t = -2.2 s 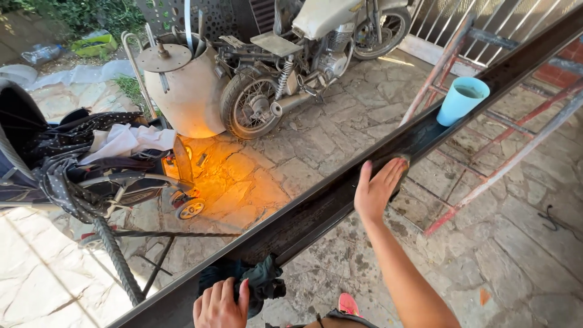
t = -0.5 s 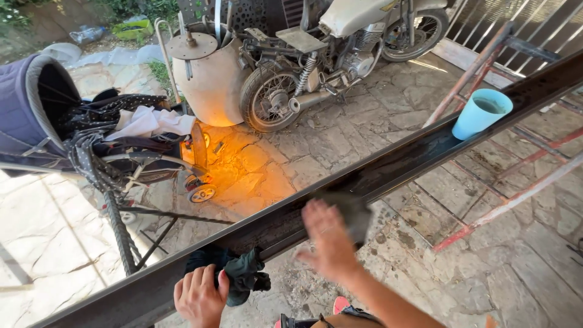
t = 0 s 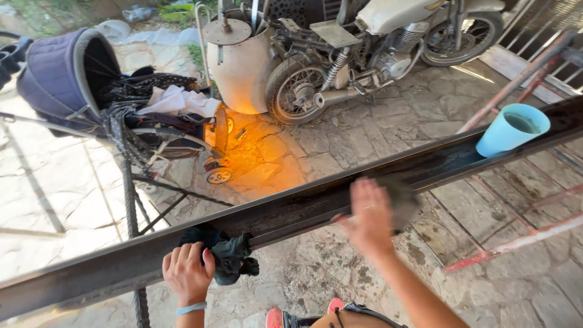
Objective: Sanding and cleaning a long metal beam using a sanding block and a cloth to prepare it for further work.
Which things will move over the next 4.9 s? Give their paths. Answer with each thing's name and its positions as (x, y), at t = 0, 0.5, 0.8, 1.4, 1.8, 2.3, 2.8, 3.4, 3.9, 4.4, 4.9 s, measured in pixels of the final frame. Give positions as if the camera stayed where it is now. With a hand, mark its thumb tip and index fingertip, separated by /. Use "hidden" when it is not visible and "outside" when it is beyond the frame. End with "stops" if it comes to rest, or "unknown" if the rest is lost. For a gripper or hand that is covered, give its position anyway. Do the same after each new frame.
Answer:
black sanding pad: (395, 202) (423, 200) (343, 221) (386, 206) (351, 211) (372, 208) (383, 203) (386, 196) (388, 191) (361, 205) (337, 218)
right hand: (339, 216)/(354, 181) (364, 204)/(392, 174) (286, 256)/(301, 208) (329, 216)/(362, 191) (303, 242)/(327, 200) (317, 227)/(345, 191) (332, 208)/(363, 181) (421, 181)/(426, 196) (379, 191)/(401, 195) (361, 200)/(382, 203) (339, 204)/(347, 208)

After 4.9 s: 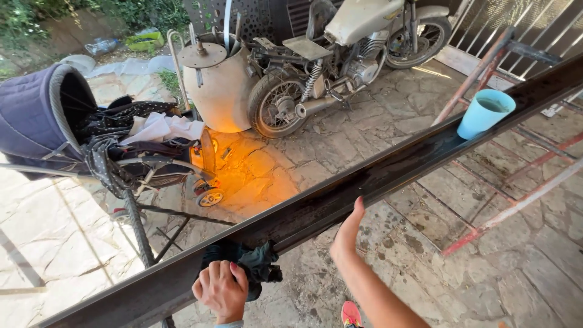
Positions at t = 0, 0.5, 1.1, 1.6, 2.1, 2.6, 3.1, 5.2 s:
black sanding pad: (353, 214) (333, 228) (336, 225) (352, 220) (361, 248) (316, 299) outside outside
dark green cloth: (246, 266) (250, 267) (246, 266) (248, 265) (246, 266) (245, 276) (245, 276) (412, 184)
left hand: (231, 262)/(231, 274) (233, 265)/(232, 275) (233, 262)/(232, 276) (232, 263)/(231, 276) (232, 262)/(232, 274) (291, 315)/(284, 297) outside outside
right hand: (359, 198)/(363, 203) (365, 203)/(348, 218) (366, 197)/(349, 206) (347, 192)/(348, 195) (385, 241)/(379, 229) (322, 278)/(302, 268) (274, 298)/(284, 282) (377, 181)/(361, 173)

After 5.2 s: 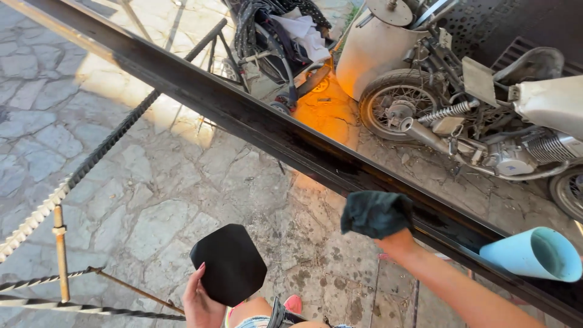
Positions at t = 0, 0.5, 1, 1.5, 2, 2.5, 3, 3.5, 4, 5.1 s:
black sanding pad: (229, 264) (212, 250) (192, 233) (231, 201) (370, 224) outside (566, 268) (561, 250) (526, 257) (562, 250)
dark green cloth: (376, 213) (272, 147) (307, 172) (403, 228) (421, 219) (384, 211) (401, 230) (400, 224) (423, 238) (411, 227)
right hand: (350, 172)/(350, 157) (248, 160)/(254, 146) (292, 176)/(298, 173) (405, 237)/(412, 231) (395, 226)/(397, 237) (398, 231)/(400, 225) (400, 228)/(402, 227) (392, 228)/(401, 243) (405, 230)/(405, 218) (404, 230)/(405, 233)

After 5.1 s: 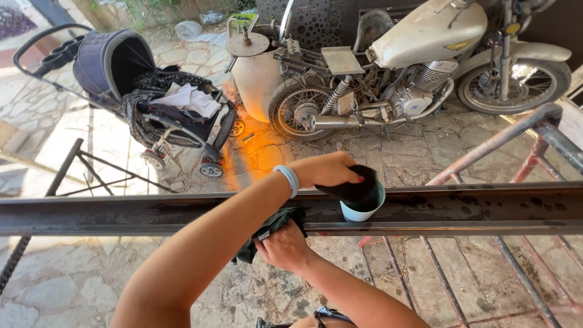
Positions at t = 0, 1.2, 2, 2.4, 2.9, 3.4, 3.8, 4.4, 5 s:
black sanding pad: (355, 187) (174, 232) (131, 230) (145, 231) (157, 223) (145, 225) (176, 227) (136, 230) (181, 228)
left hand: (363, 179)/(350, 185) (195, 237)/(179, 229) (138, 228)/(132, 239) (151, 226)/(143, 238) (147, 223)/(140, 237) (143, 224)/(137, 238) (173, 225)/(167, 238) (144, 225)/(141, 239) (174, 226)/(169, 238)
right hand: (254, 238)/(264, 238) (258, 237)/(274, 234) (266, 237)/(282, 233) (273, 239)/(295, 237) (273, 241)/(296, 240) (268, 243)/(292, 235) (272, 242)/(292, 233) (270, 245)/(293, 234) (266, 241)/(287, 237)

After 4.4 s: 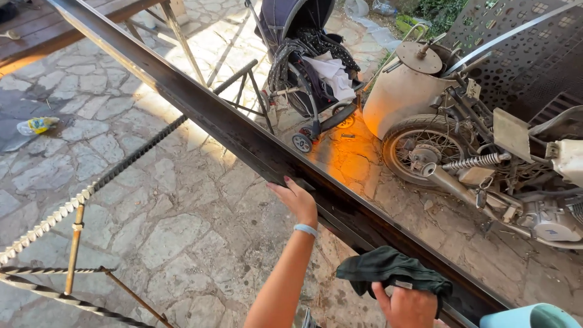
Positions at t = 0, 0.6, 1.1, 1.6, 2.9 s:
black sanding pad: (276, 179) (315, 209) (304, 203) (309, 209) (301, 197)
dark green cloth: (392, 271) (397, 273) (393, 274) (423, 301) (427, 301)
left hand: (289, 183)/(271, 188) (316, 206)/(295, 206) (309, 203)/(290, 205) (311, 211)/(297, 212) (306, 193)/(284, 201)
right hand: (376, 283)/(400, 289) (376, 278)/(396, 290) (375, 279)/(394, 295) (414, 305)/(422, 295) (412, 302)/(427, 295)

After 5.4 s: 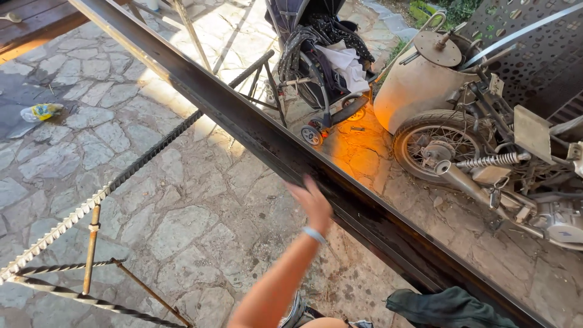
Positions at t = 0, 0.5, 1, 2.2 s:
black sanding pad: (297, 179) (271, 158) (293, 181) (330, 205)
left hand: (307, 177)/(282, 180) (284, 160)/(262, 163) (309, 182)/(285, 184) (340, 204)/(313, 205)

